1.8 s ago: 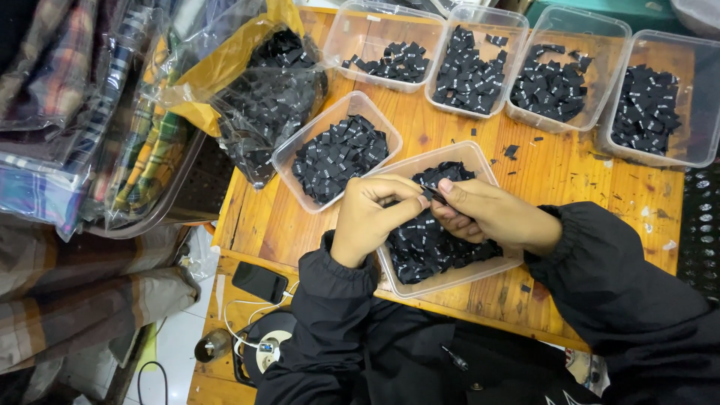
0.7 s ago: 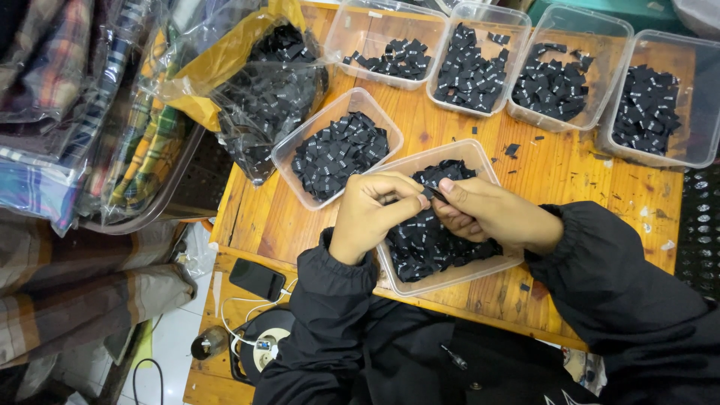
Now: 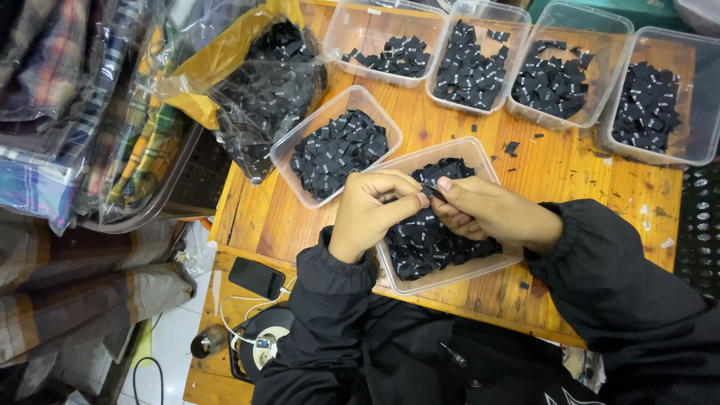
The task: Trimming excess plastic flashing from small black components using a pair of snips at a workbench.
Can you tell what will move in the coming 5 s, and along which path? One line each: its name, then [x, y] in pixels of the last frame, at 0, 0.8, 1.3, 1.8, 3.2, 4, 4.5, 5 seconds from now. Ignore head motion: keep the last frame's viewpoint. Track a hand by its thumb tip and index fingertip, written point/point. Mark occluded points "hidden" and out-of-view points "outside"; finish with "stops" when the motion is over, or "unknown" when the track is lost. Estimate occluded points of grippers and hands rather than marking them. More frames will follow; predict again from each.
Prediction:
black thread snips: [447, 200] [464, 180] [446, 194] stops
left hand: [424, 201]/[425, 202] [424, 188]/[426, 186] [427, 196]/[427, 193] [427, 197]/[425, 198] stops
right hand: [437, 174]/[455, 216] [470, 147]/[439, 194] [439, 169]/[446, 214] [435, 169]/[453, 213] stops

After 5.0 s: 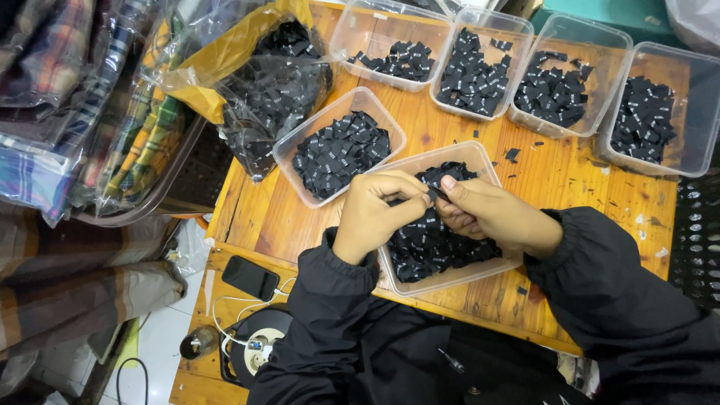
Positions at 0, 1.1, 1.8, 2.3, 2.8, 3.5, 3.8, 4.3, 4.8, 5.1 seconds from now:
black thread snips: [446, 198] [447, 197] [471, 177] [476, 165] [465, 188] [464, 179] [464, 179] [462, 178] [473, 164] [478, 165]
small black label piece: [432, 194] [432, 193] [436, 173] [437, 176] [439, 164] [443, 166] [443, 165] [442, 167] [439, 178] [437, 178]
left hand: [429, 203]/[430, 204] [428, 200]/[429, 201] [438, 184]/[440, 174] [433, 181]/[428, 178] [436, 173]/[436, 169] [439, 179]/[439, 171] [438, 178]/[438, 172] [438, 179]/[438, 173] [435, 186]/[432, 180] [423, 183]/[430, 186]
right hand: [441, 171]/[459, 213] [442, 168]/[460, 212] [439, 188]/[434, 186] [455, 169]/[447, 174] [464, 160]/[450, 196] [467, 156]/[456, 194] [467, 156]/[458, 194] [463, 159]/[459, 197] [452, 165]/[441, 174] [450, 173]/[447, 176]

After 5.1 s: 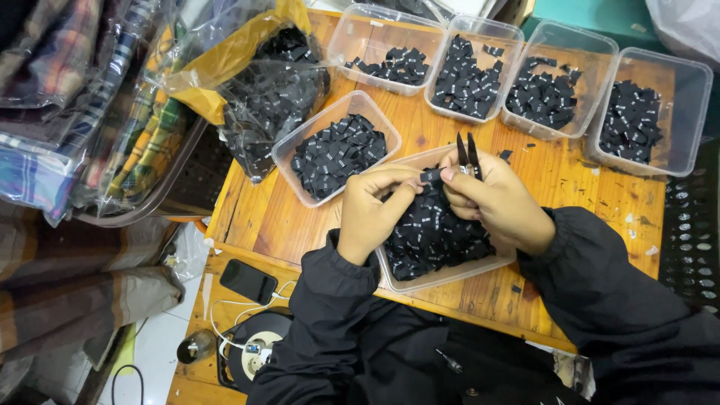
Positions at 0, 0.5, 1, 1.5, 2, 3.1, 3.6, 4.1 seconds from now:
black thread snips: [469, 163] [462, 168] [589, 88] [515, 166] [494, 167] [480, 194] [483, 188] hidden
large clear plastic tub of black pieces: [438, 219] [438, 219] [438, 219] [440, 207] [437, 208] [444, 219] [445, 217] [448, 206]
left hand: [417, 181]/[424, 184] [429, 222]/[428, 211] [442, 202]/[444, 208] [444, 192]/[438, 192] [428, 185]/[435, 175] [440, 195]/[434, 201] [448, 205]/[440, 208] [445, 170]/[463, 178]
right hand: [443, 171]/[440, 174] [441, 184]/[439, 178] [573, 89]/[573, 106] [472, 188]/[469, 158] [466, 166]/[456, 161] [462, 202]/[453, 179] [462, 197]/[459, 192] [465, 189]/[452, 182]

